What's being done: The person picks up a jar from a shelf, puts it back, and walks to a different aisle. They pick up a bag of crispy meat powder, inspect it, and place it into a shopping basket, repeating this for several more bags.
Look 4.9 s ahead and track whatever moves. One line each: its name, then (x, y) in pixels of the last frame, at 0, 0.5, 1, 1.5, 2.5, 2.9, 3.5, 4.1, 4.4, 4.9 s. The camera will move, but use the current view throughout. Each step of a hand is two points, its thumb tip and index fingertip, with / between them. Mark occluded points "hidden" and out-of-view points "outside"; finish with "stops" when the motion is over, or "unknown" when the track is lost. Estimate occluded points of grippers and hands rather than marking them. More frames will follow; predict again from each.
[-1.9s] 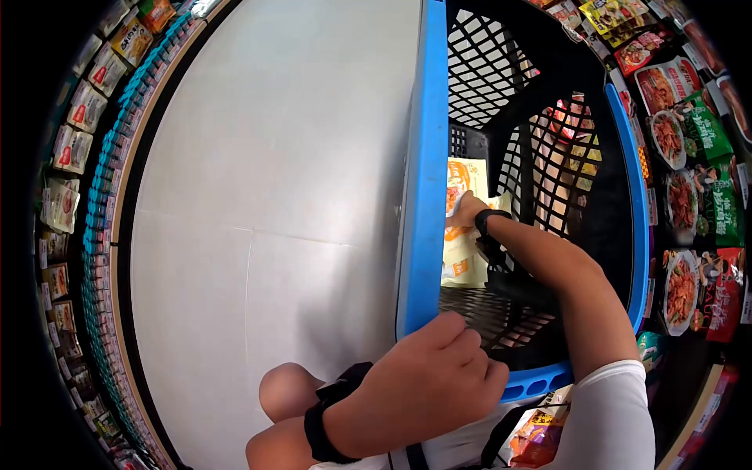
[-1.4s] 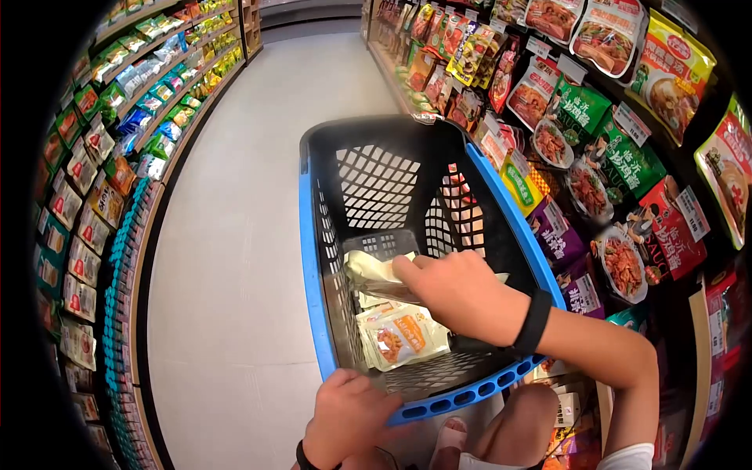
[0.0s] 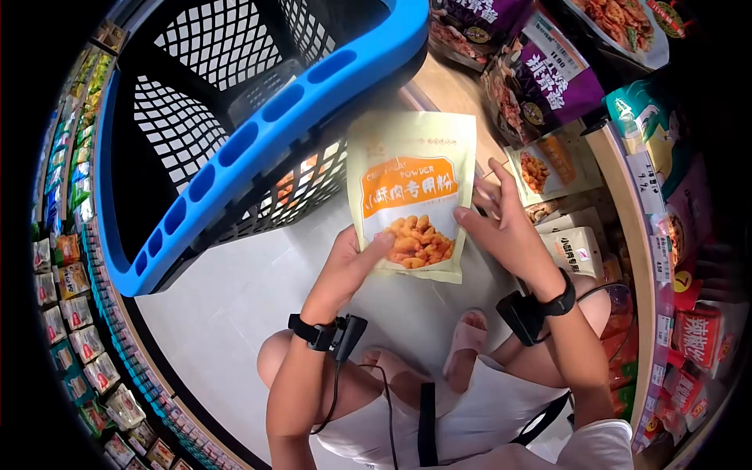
pale yellow crispy meat powder bag: (411, 194) (448, 194) (422, 192) (407, 198) (405, 206) (409, 207) (444, 200) (542, 188) (545, 191) (548, 163)
left hand: (390, 232)/(400, 223) (427, 250)/(422, 219) (431, 236)/(426, 206) (371, 218)/(395, 205) (361, 219)/(400, 210) (363, 218)/(404, 209) (428, 263)/(426, 207) (459, 274)/(463, 244) (444, 276)/(447, 248) (437, 286)/(440, 261)
right hand: (462, 208)/(482, 167) (479, 213)/(474, 193) (448, 230)/(442, 212) (459, 224)/(447, 218) (456, 216)/(441, 219) (458, 217)/(443, 220) (407, 258)/(408, 222) (555, 200)/(543, 198) (558, 201)/(546, 197) (558, 172)/(547, 171)

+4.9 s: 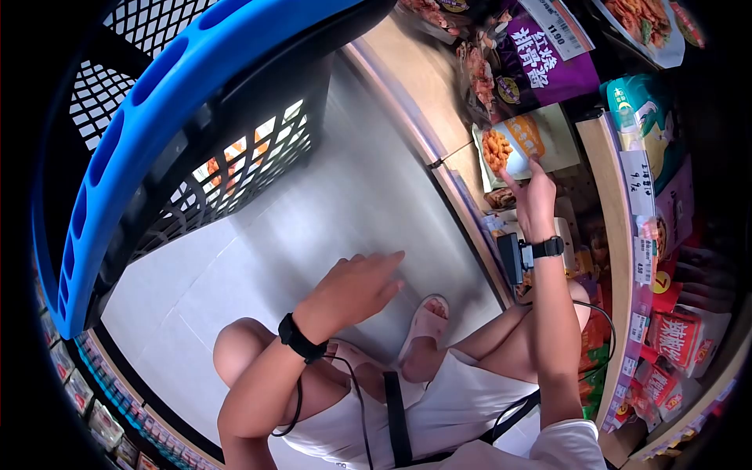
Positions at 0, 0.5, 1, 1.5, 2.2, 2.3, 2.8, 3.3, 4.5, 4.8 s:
blue and black shopping basket: (194, 129) (194, 129) (194, 129) (149, 102) (234, 257) (237, 265) (182, 251) (164, 253) (176, 106) (176, 106)
pale yellow crispy meat powder bag: (522, 146) (511, 149) (507, 159) stops
pale yellow crispy meat powder bag: hidden hidden hidden (66, 287) (301, 224) (299, 228) (278, 242) (224, 252) (351, 241) (326, 197)
left hand: (395, 284)/(397, 255) (377, 298)/(389, 268) (352, 344)/(388, 322) (163, 398)/(119, 373) outside outside outside outside (362, 294)/(363, 246) (335, 247)/(333, 208)
right hand: (534, 157)/(520, 155) (530, 171)/(528, 164) (541, 196)/(532, 187) unknown

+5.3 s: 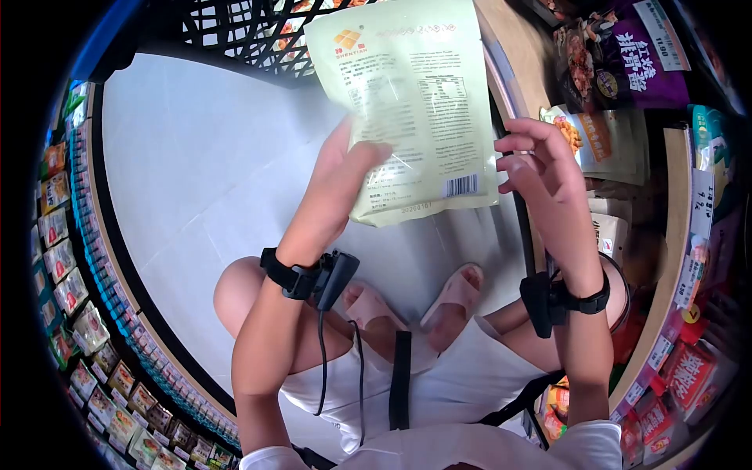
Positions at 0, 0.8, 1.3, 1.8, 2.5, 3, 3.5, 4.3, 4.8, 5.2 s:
blue and black shopping basket: (223, 23) (223, 23) (223, 23) outside (275, 55) (294, 155) (289, 62) outside stops
pale yellow crispy meat powder bag: (409, 112) (605, 180) (591, 142) (603, 145) stops
pale yellow crispy meat powder bag: hidden hidden hidden hidden hidden (381, 128) (294, 164) hidden (443, 187) (497, 187)
left hand: (385, 144)/(398, 114) (499, 242)/(522, 212) (486, 218)/(521, 179) unknown
right hand: (510, 163)/(510, 126) (598, 188)/(588, 174) (595, 160)/(590, 155) (617, 177)/(609, 166) unknown

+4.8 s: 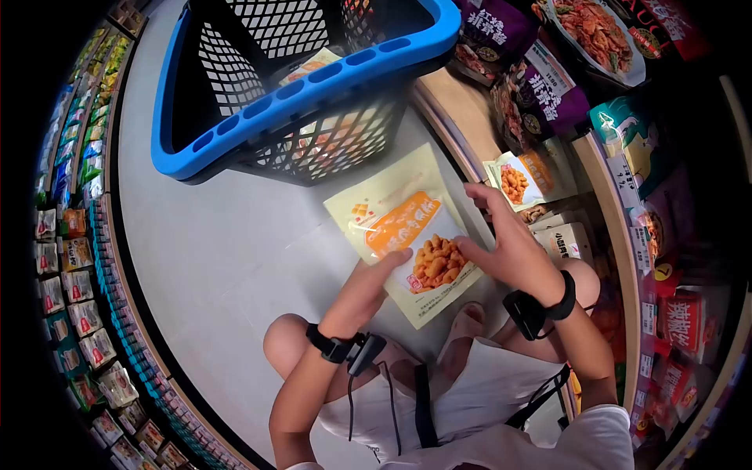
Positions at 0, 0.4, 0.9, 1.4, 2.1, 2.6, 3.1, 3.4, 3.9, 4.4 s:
pale yellow crispy meat powder bag: (409, 235) (455, 231) (547, 191) (536, 172) (520, 187) (523, 183) (536, 177) stops
left hand: (411, 253)/(412, 235) (452, 228)/(448, 218) (472, 228)/(473, 218) (502, 199)/(498, 190) (280, 210)/(290, 215) (302, 197)/(302, 216) (531, 144)/(527, 155) (537, 228)/(534, 212) (548, 286)/(539, 265) (430, 127)/(453, 123)
right hand: (465, 247)/(466, 205) (488, 226)/(480, 219) (565, 213)/(567, 204) (550, 192)/(545, 190) (553, 190)/(545, 190) (577, 177)/(571, 170) (574, 173)/(566, 172) (561, 157)/(547, 152) (542, 138)/(535, 134) (452, 254)/(433, 241)

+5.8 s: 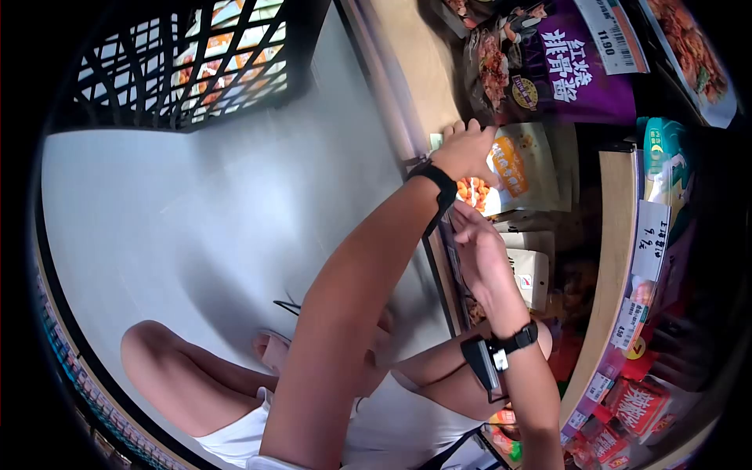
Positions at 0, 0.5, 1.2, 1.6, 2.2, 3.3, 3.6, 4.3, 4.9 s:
blue and black shopping basket: (188, 59) (188, 59) (188, 59) (188, 59) (199, 8) (213, 42) (172, 33) stops
pale yellow crispy meat powder bag: (505, 170) (529, 166) (518, 165) (506, 170) stops
pale yellow crispy meat powder bag: hidden hidden hidden hidden hidden hidden hidden (260, 163) (190, 192)
left hand: (497, 191)/(486, 139) (503, 170)/(493, 133) (468, 177)/(473, 172) unknown
right hand: (458, 232)/(452, 203) (465, 170)/(461, 164) (459, 172)/(461, 164) (460, 173)/(453, 175) unknown

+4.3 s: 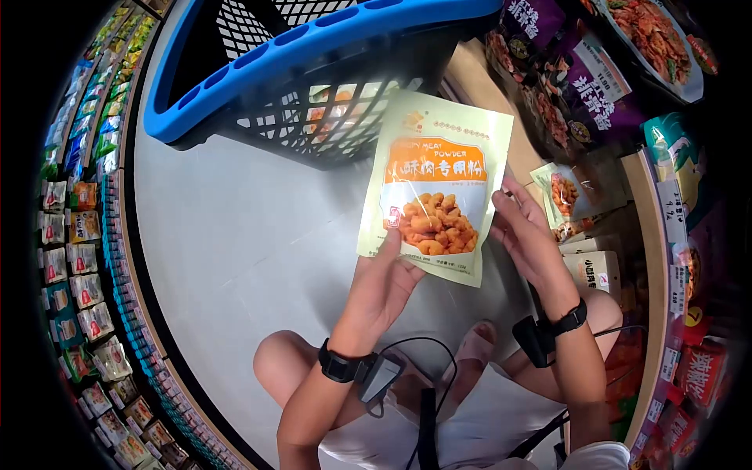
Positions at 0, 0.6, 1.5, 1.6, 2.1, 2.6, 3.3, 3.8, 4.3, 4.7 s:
blue and black shopping basket: (317, 70) (317, 70) (317, 70) (317, 70) (317, 70) (317, 70) (320, 26) (329, 127) (358, 201) (330, 173)
pale yellow crispy meat powder bag: (437, 188) (385, 205) (410, 203) (446, 218) (583, 191) (579, 188) (620, 202) hidden hidden hidden
pale yellow crispy meat powder bag: (328, 209) (328, 209) (328, 209) (328, 209) (328, 209) (328, 209) (328, 209) (328, 209) (397, 272) (362, 262)
left hand: (398, 227)/(407, 207) (393, 242)/(401, 226) (434, 270)/(425, 234) (456, 285)/(450, 235) (561, 226)/(573, 202) (562, 223)/(567, 195) (279, 63)/(241, 60) (388, 451)/(335, 416) outside outside
right hand: (489, 197)/(494, 178) (427, 272)/(425, 235) (433, 273)/(445, 224) (443, 268)/(455, 226) (582, 203)/(572, 197) (585, 209)/(581, 198) (563, 150)/(551, 149) outside (403, 273)/(388, 243) (365, 245)/(373, 236)

